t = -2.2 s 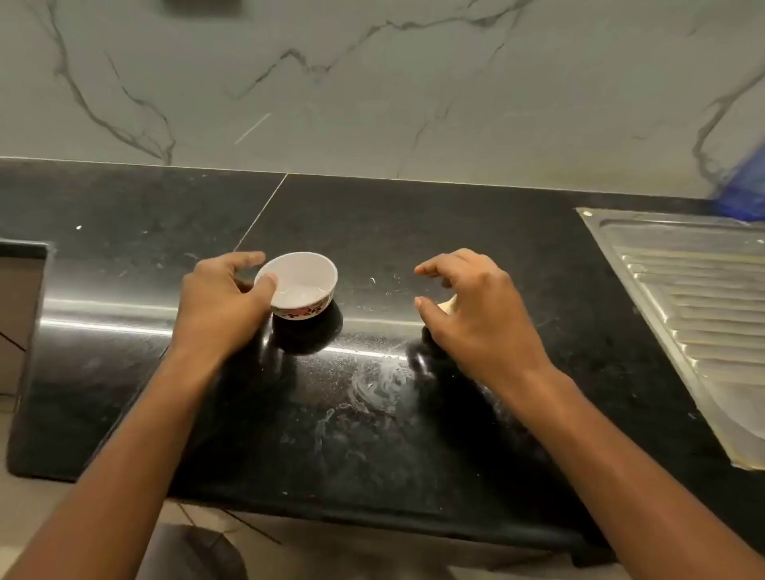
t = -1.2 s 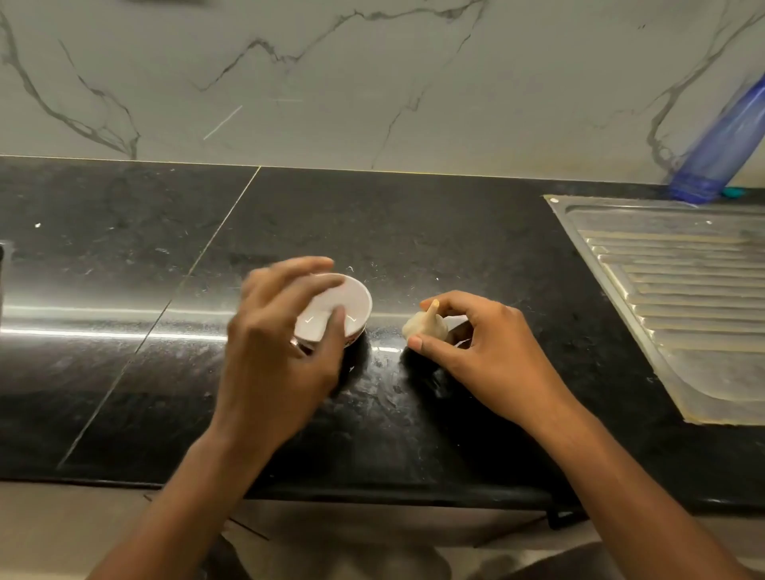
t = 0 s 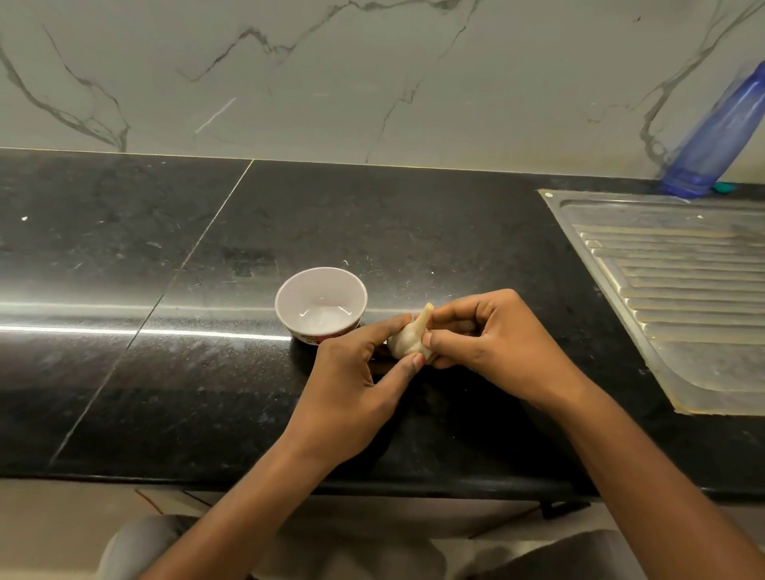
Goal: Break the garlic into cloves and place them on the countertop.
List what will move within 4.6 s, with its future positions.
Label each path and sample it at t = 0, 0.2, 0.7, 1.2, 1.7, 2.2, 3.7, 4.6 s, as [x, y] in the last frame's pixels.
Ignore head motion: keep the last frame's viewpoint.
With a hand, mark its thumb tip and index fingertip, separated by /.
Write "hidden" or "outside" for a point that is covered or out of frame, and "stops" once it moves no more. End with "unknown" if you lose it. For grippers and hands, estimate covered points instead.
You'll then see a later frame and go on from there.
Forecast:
garlic bulb with stem: [411, 341] [408, 343] [410, 341] [402, 327] [399, 322] [397, 322] [404, 328] [406, 327]
left hand: [420, 356]/[422, 313] [421, 358]/[421, 312] [418, 355]/[416, 317] [411, 342]/[402, 310] [406, 339]/[396, 304] [403, 339]/[395, 303] [410, 343]/[407, 309] [411, 342]/[405, 309]
right hand: [430, 341]/[419, 325] [430, 348]/[410, 333] [434, 335]/[413, 319] [424, 343]/[428, 332] [431, 348]/[420, 338] [410, 370]/[416, 352] [424, 329]/[420, 319] [438, 333]/[435, 321]

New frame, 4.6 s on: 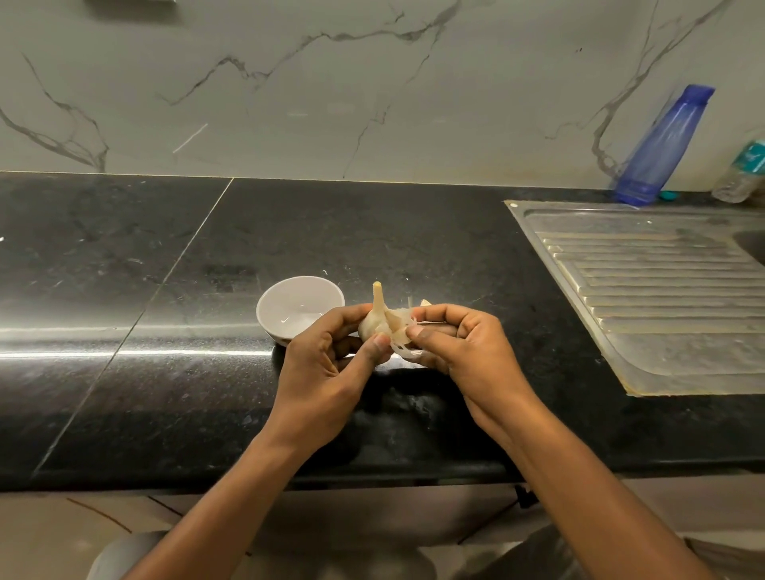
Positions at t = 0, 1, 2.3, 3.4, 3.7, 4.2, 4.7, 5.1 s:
garlic bulb with stem: [380, 326] [383, 325] [388, 341] [388, 332] [393, 335] [394, 335] [395, 340] [394, 344]
garlic clove: [414, 338] [447, 315] stops
garlic clove: hidden hidden hidden [464, 298] [464, 307] [460, 328] stops
left hand: [385, 340]/[379, 310] [384, 343]/[384, 306] [398, 360]/[399, 325] [391, 349]/[391, 313] [393, 350]/[396, 316] [389, 346]/[396, 317] [393, 348]/[402, 321] [396, 356]/[401, 326]
right hand: [411, 332]/[408, 321] [456, 281]/[448, 281] [404, 332]/[384, 330] [450, 304]/[461, 289] [463, 296]/[462, 298] [456, 297]/[454, 294] [403, 338]/[397, 326] [402, 339]/[395, 338]

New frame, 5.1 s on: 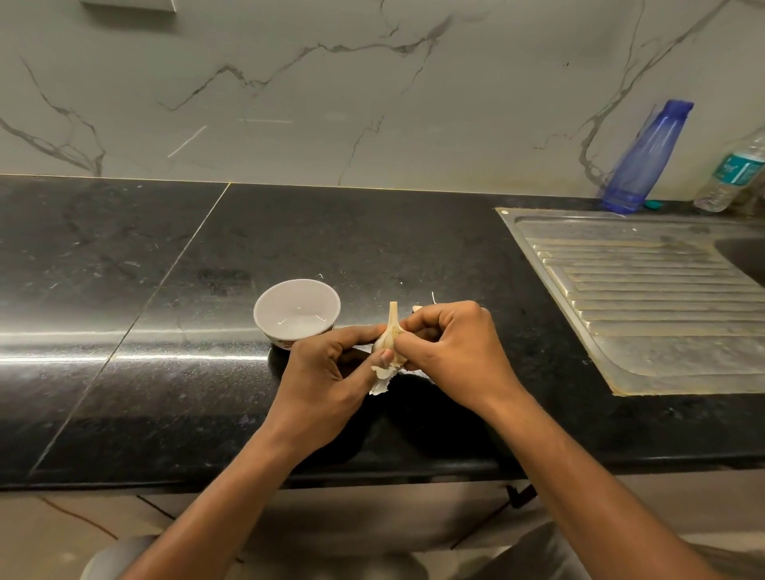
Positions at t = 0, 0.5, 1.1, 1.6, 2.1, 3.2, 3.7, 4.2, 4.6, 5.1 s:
garlic clove: hidden [411, 331] [457, 307] [455, 311] [455, 311] [455, 311] [455, 311] hidden hidden hidden
left hand: [391, 356]/[396, 327] [382, 346]/[387, 321] [380, 348]/[387, 319] [379, 346]/[386, 315] [375, 341]/[389, 318] [379, 343]/[383, 322] [382, 345]/[386, 325] [381, 343]/[386, 320] [387, 355]/[396, 324] [385, 357]/[391, 326]
right hand: [396, 340]/[390, 338] [405, 329]/[407, 298] [460, 293]/[454, 287] [463, 286]/[452, 280] [402, 340]/[390, 333] [454, 306]/[455, 296] [464, 298]/[460, 288] [409, 329]/[404, 322] [392, 336]/[387, 333] [388, 345]/[387, 338]

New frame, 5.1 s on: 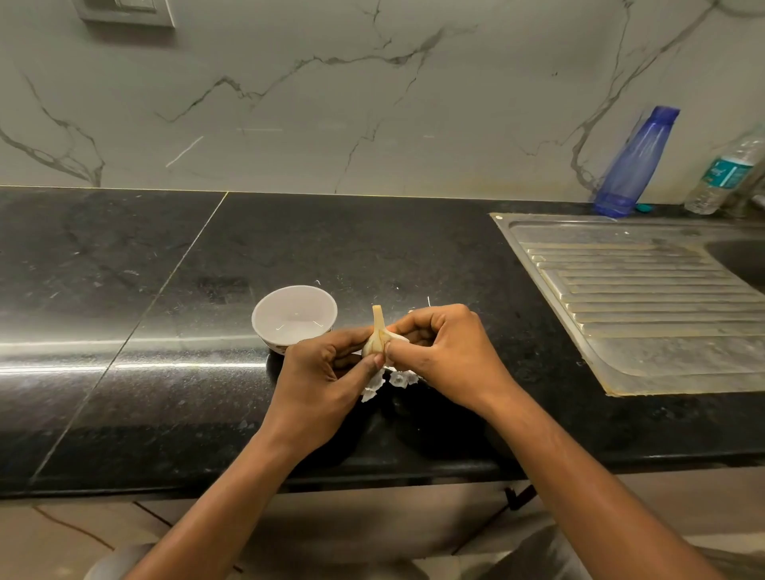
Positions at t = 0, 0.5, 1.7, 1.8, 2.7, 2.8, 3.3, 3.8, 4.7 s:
garlic clove: hidden [403, 337] [441, 320] [443, 318] hidden hidden hidden hidden hidden
right hand: [384, 349]/[383, 342] [390, 343]/[384, 330] [440, 319]/[436, 311] [445, 315]/[439, 301] [388, 344]/[380, 344] [385, 348]/[385, 351] [391, 347]/[387, 349] [410, 338]/[398, 321] [394, 343]/[410, 331]

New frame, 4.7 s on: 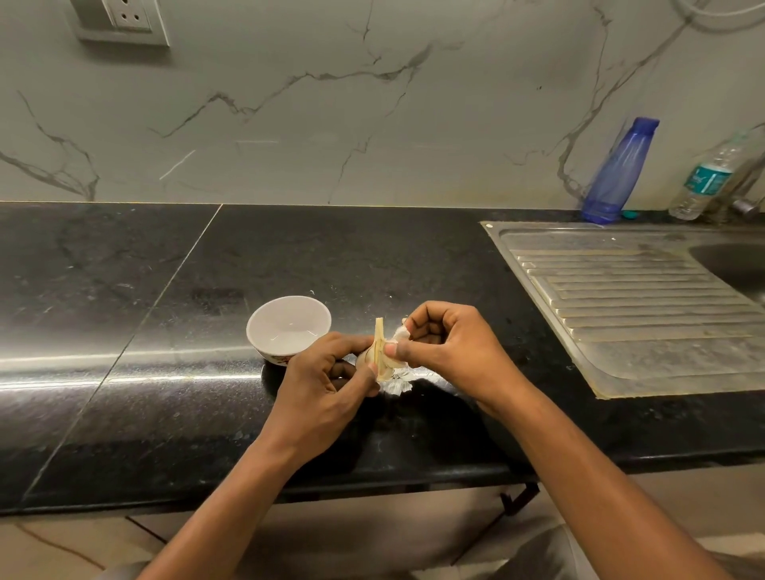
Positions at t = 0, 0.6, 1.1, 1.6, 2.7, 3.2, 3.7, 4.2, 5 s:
garlic bulb with stem: [379, 358] [376, 357] [379, 353] [375, 354] [378, 359] [383, 354] [381, 349] [373, 352] [363, 347]
garlic clove: [402, 336] [406, 339] [427, 331] [431, 327] hidden hidden hidden hidden hidden
papery garlic skin: hidden hidden hidden hidden hidden hidden hidden [406, 339] [391, 348]
left hand: [377, 363]/[382, 341] [383, 369]/[382, 345] [379, 365]/[381, 346] [374, 364]/[377, 343] [378, 366]/[382, 347] [386, 366]/[391, 343] [371, 362]/[383, 338] [366, 362]/[372, 336] [353, 347]/[365, 328]
right hand: [387, 351]/[403, 339] [380, 359]/[407, 329] [407, 346]/[428, 307] [432, 332]/[443, 315] [385, 349]/[381, 360] [391, 341]/[387, 357] [391, 345]/[382, 356] [408, 339]/[399, 351] [402, 336]/[411, 351]

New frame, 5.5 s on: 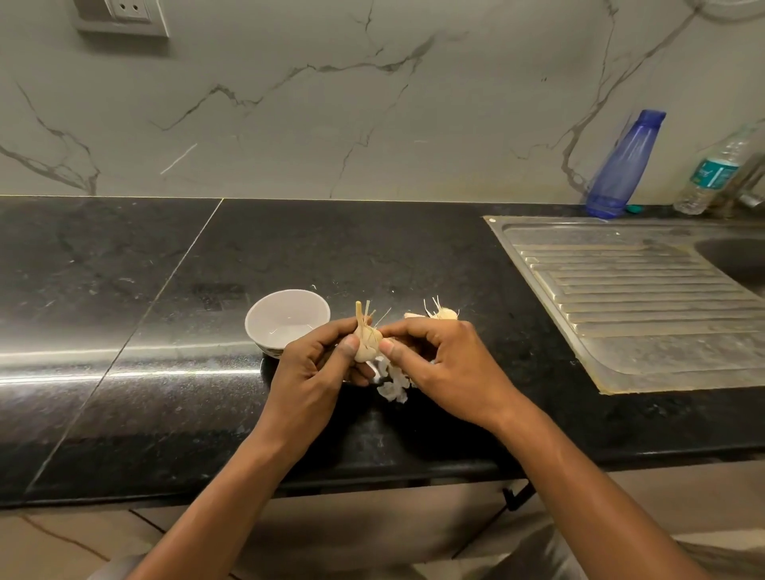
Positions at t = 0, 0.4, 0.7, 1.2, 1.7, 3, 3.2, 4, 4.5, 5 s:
garlic clove: hidden hidden hidden [411, 339] [445, 316] stops
left hand: [354, 338]/[373, 323] [376, 359]/[378, 330] [381, 365]/[379, 334] [369, 354]/[367, 329] [376, 359]/[371, 328] [372, 358]/[375, 331] [377, 361]/[376, 327] [377, 358]/[379, 325] [381, 361]/[381, 321] [375, 356]/[371, 323]
right hand: [383, 344]/[374, 333] [387, 348]/[382, 339] [383, 358]/[381, 349] [419, 338]/[417, 332] [448, 319]/[449, 315] [384, 357]/[382, 334] [377, 352]/[376, 339] [390, 341]/[382, 333] [385, 342]/[382, 342] [379, 352]/[383, 328]

